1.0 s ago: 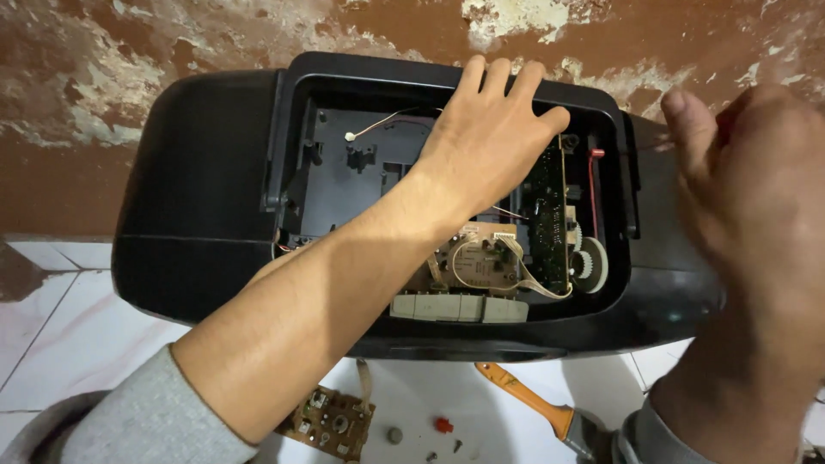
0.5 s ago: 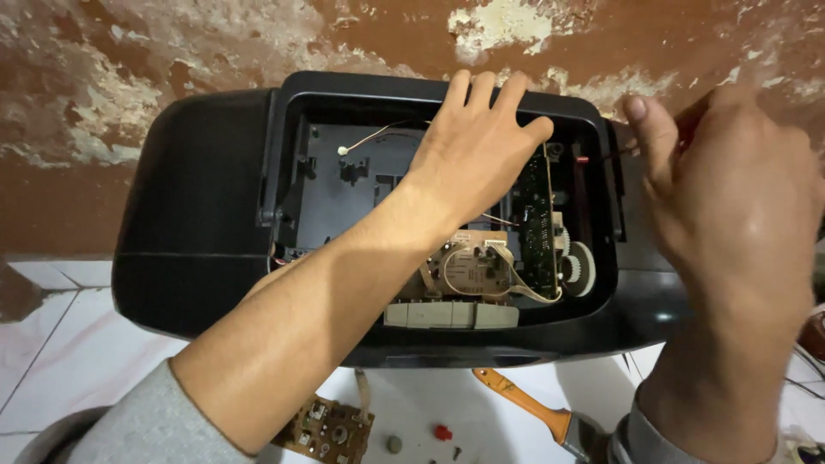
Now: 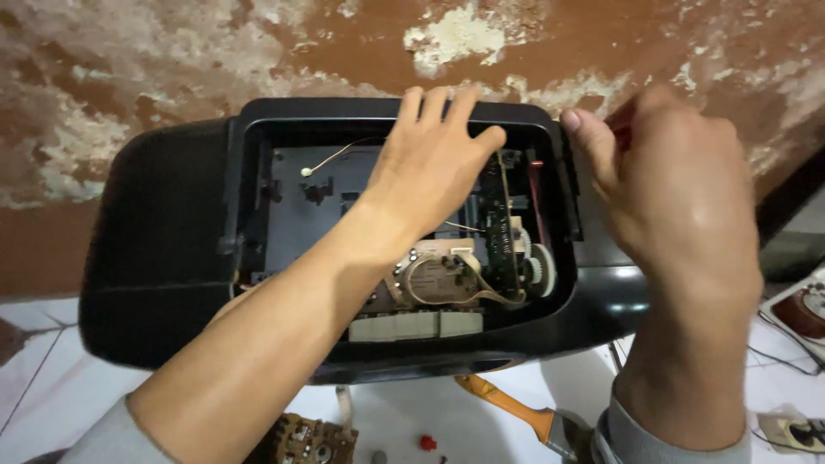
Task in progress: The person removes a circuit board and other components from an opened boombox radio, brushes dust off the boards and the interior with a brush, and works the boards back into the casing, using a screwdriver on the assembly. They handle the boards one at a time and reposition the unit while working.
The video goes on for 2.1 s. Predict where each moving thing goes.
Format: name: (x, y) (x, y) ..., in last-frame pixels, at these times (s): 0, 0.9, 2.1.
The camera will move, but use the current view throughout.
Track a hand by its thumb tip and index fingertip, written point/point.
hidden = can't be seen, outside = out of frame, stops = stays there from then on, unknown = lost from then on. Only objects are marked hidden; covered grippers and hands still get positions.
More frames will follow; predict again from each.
red-handled screwdriver: (623, 134) (623, 101) (629, 107)
left hand: (471, 151)/(479, 137) (457, 158)/(478, 136) (460, 160)/(473, 140)
right hand: (573, 123)/(629, 151) (597, 129)/(626, 84) (619, 131)/(607, 70)

